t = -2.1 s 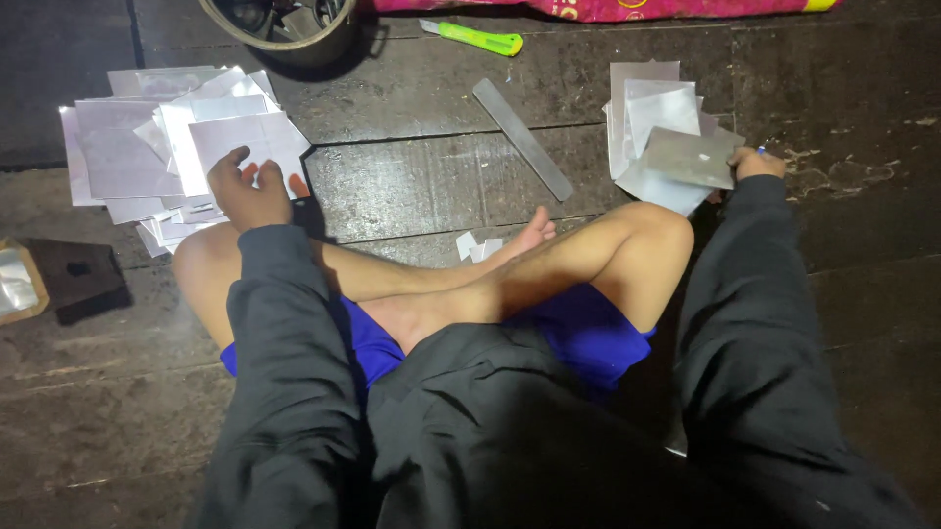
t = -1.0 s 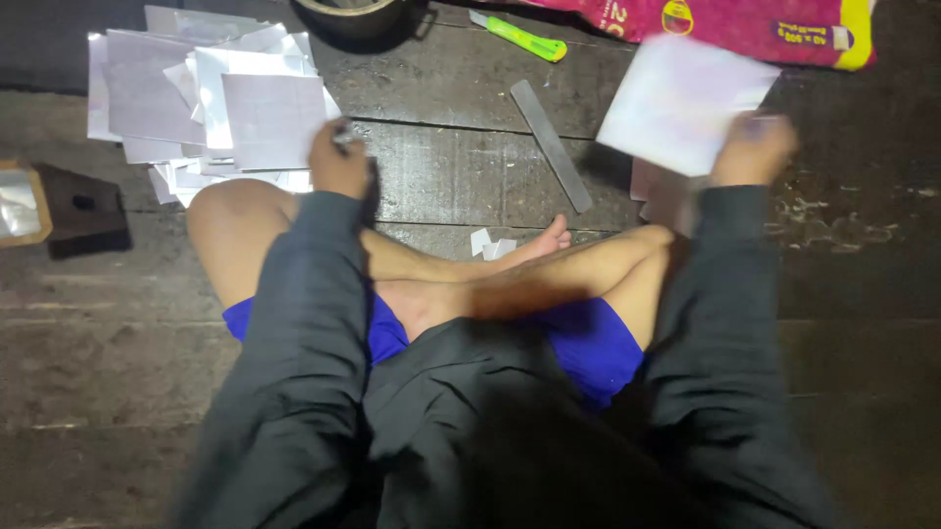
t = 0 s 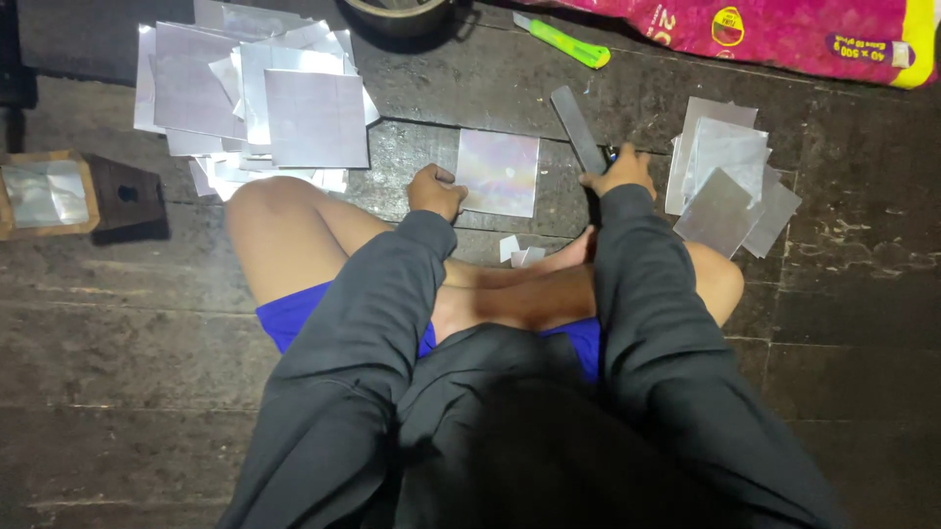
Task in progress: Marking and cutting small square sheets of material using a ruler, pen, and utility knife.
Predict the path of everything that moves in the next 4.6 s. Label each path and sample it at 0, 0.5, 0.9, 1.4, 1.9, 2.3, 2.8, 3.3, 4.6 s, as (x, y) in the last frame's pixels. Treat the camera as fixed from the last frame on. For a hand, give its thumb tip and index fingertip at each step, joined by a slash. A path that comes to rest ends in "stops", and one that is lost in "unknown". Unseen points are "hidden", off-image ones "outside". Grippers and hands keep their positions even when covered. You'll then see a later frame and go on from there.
steel ruler: (587, 147) (472, 158) (473, 149) (480, 138) (490, 140) (485, 141) (483, 139) (480, 140) (543, 130)
blue pen: (612, 156) (490, 159) (543, 151) (549, 145) (592, 134) (563, 148) (510, 163) (488, 157) (575, 140)
left hand: (460, 191)/(451, 184) (461, 191)/(431, 171) (464, 188)/(449, 142) (476, 182)/(459, 132) (474, 186)/(459, 128) (471, 187)/(457, 130) (470, 185)/(459, 128) (474, 186)/(460, 127) (474, 194)/(436, 159)
right hand: (588, 180)/(623, 156) (503, 173)/(494, 153) (526, 175)/(545, 146) (528, 166)/(546, 159) (583, 126)/(584, 127) (564, 140)/(559, 141) (503, 168)/(506, 162) (484, 161)/(485, 156) (569, 165)/(590, 133)

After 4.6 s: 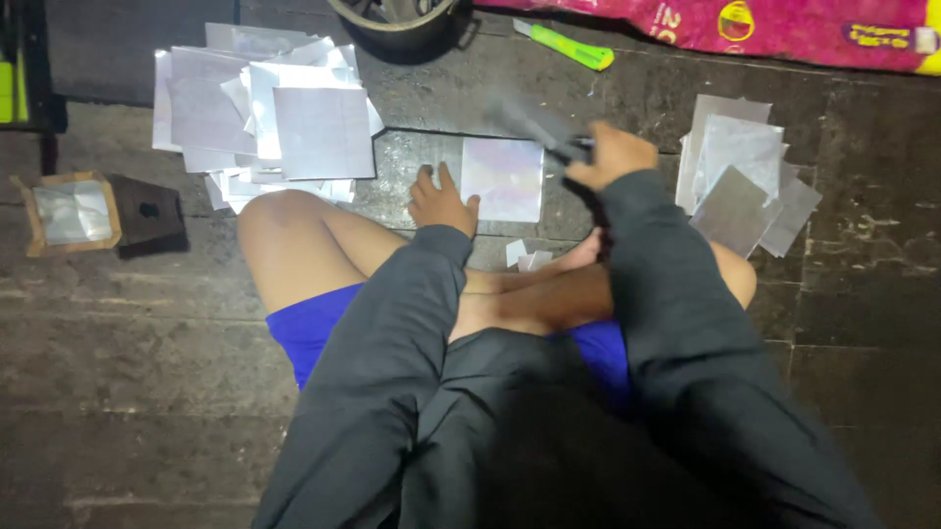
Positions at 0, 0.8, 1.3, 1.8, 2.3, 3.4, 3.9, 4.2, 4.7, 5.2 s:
steel ruler: (547, 135) (544, 129) (555, 122) (477, 173) (470, 153) stops
blue pen: (581, 144) (572, 153) (588, 154) (506, 174) (516, 155) (605, 142) (513, 170) (495, 166) (543, 171) (497, 153)
left hand: (479, 200)/(441, 167) (473, 203)/(466, 211) (486, 207)/(481, 218) (492, 216)/(474, 227) (491, 238)/(479, 240) (472, 199)/(466, 147) (475, 197)/(468, 146) (476, 196)/(468, 145) (473, 197)/(467, 146) (476, 206)/(461, 178)
right hand: (575, 169)/(595, 136) (541, 158)/(546, 164) (555, 162)/(566, 157) (501, 194)/(506, 167) (506, 171)/(513, 147) (594, 128)/(597, 138) (504, 174)/(507, 163) (488, 168)/(487, 159) (534, 172)/(533, 169) (496, 181)/(493, 147)

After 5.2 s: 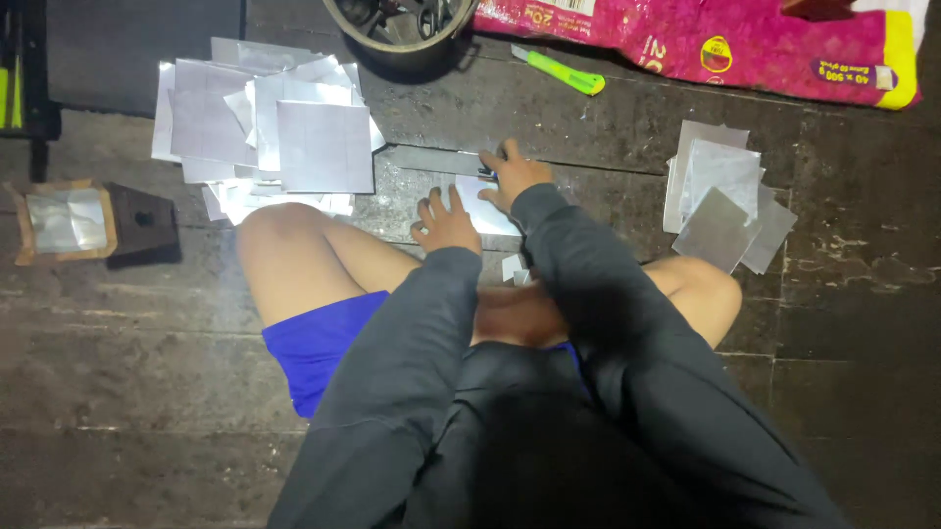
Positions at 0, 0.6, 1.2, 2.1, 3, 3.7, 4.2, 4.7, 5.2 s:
steel ruler: (463, 163) (521, 165) (543, 150) (462, 172) (472, 163) (464, 168) (471, 168) (465, 166) (527, 180)
blue pen: (488, 166) (533, 182) (564, 178) (488, 175) (548, 172) (481, 186) (552, 191) (481, 171) (538, 190)
left hand: (466, 217)/(452, 189) (476, 215)/(449, 190) (476, 230)/(472, 236) (498, 235)/(484, 240) (463, 204)/(463, 157) (466, 207)/(463, 154) (465, 205)/(463, 153) (468, 212)/(430, 147) (462, 206)/(450, 191)
right hand: (486, 193)/(484, 161) (514, 192)/(530, 191) (534, 175)/(548, 178) (485, 187)/(484, 170) (555, 153)/(549, 163) (472, 186)/(476, 180) (538, 190)/(545, 188) (479, 191)/(480, 159) (521, 201)/(533, 203)

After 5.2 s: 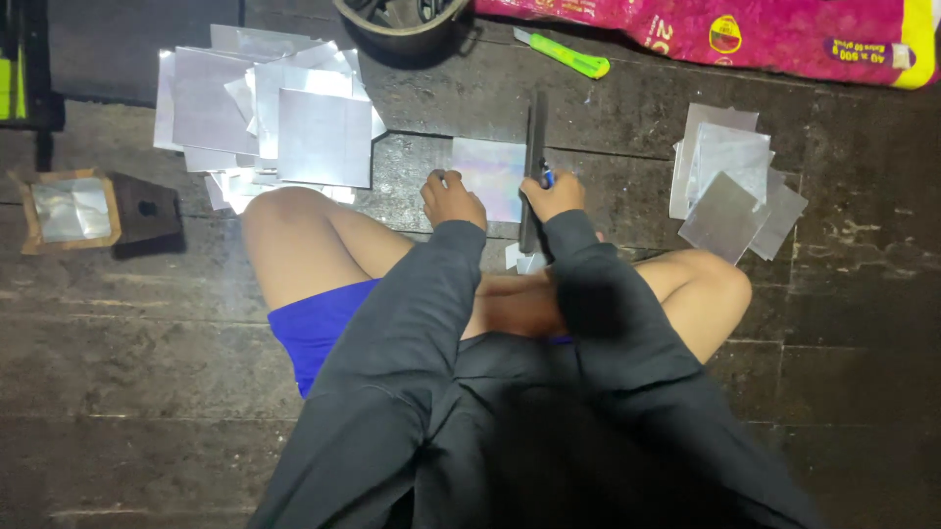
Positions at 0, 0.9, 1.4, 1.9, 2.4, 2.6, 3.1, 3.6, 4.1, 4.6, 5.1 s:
steel ruler: (535, 165) (568, 139) (445, 83) (424, 107) (438, 120) (462, 124) (473, 134) (455, 137) (446, 143) (462, 142) (466, 142)
blue pen: (547, 175) (574, 159) (558, 160) (493, 156) (505, 149) (525, 141) (557, 168) (496, 169) (492, 170) (571, 171) (506, 158)
left hand: (470, 193)/(458, 178) (473, 220)/(464, 224) (484, 219)/(479, 225) (487, 216)/(479, 228) (475, 204)/(463, 188) (470, 185)/(468, 150) (472, 190)/(468, 151) (471, 188)/(467, 149) (470, 188)/(466, 150) (471, 187)/(467, 148) (472, 189)/(453, 143)
right hand: (530, 186)/(542, 188) (541, 165)/(559, 166) (528, 175)/(551, 164) (495, 178)/(498, 155) (498, 169)/(508, 147) (506, 161)/(523, 136) (542, 168)/(542, 164) (484, 172)/(485, 166) (484, 172)/(480, 166) (559, 173)/(559, 168) (505, 172)/(514, 153)

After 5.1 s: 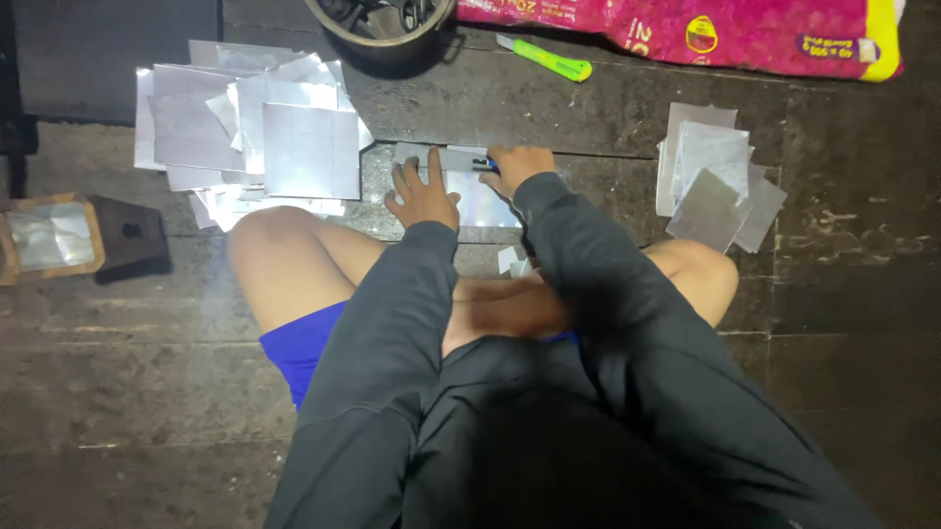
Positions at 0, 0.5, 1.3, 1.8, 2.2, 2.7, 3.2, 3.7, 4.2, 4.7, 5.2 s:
shiny square metal sheet with a small spot: (482, 193) (479, 182) (308, 138) (312, 146) stops
steel ruler: (466, 157) (564, 129) (511, 119) (511, 119) (511, 119) (511, 119) (511, 119) (533, 131) (448, 156) (468, 133) (473, 137)
blue pen: (487, 163) (562, 149) (730, 193) (839, 158) (633, 139) (825, 172) (559, 146) (583, 155) (489, 172) (536, 145) (537, 173)
plain gray square metal sheet: (709, 213) (709, 213) (688, 207) (757, 175) (555, 156) (745, 172) (491, 192) (473, 191) stops
left hand: (455, 196)/(433, 151) (496, 215)/(449, 162) (290, 168)/(240, 126) (321, 165)/(306, 137) (476, 192)/(464, 182) (462, 204)/(458, 189) (462, 198)/(454, 189) (451, 202)/(425, 192) (454, 199)/(427, 191) (445, 194)/(437, 156) (443, 193)/(437, 153)
right hand: (487, 177)/(494, 157) (548, 168)/(568, 152) (711, 204)/(763, 191) (800, 159)/(825, 151) (605, 138)/(619, 144) (797, 161)/(816, 164) (524, 164)/(534, 167) (559, 178)/(585, 150) (488, 191)/(488, 166) (503, 157)/(529, 136) (511, 173)/(519, 168)

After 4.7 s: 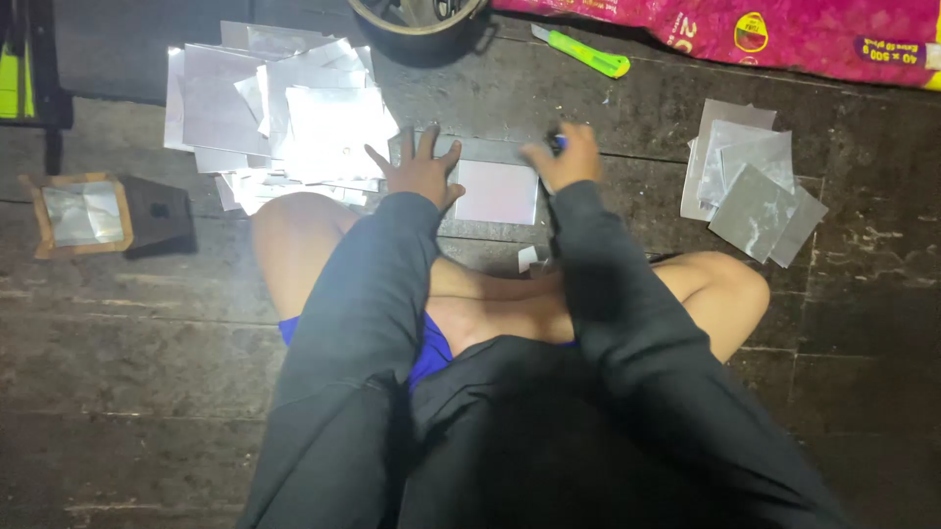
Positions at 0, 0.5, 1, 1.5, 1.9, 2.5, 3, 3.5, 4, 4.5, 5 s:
steel ruler: (479, 150) (487, 148) (424, 155) (419, 164) (433, 179) (523, 193) (566, 167) (580, 155) (502, 132) (509, 101) (546, 134)
blue pen: (559, 143) (558, 172) (488, 163) (539, 167) (498, 138) (559, 167) (575, 154) (600, 150) (490, 156) (493, 133) (568, 154)
left hand: (462, 187)/(457, 146) (460, 185)/(458, 144) (456, 187)/(456, 145) (459, 185)/(454, 143) (458, 184)/(435, 123) (472, 187)/(442, 165) (481, 197)/(476, 202) (482, 204)/(483, 215) (494, 204)/(481, 218) (504, 211)/(497, 216) (467, 188)/(469, 149)
right hand: (524, 152)/(553, 132) (530, 170)/(539, 166) (474, 165)/(477, 160) (526, 168)/(526, 164) (492, 149)/(493, 123) (530, 178)/(549, 178) (540, 158)/(550, 169) (561, 155)/(577, 158) (487, 175)/(498, 154) (489, 148)/(501, 132) (542, 170)/(564, 151)

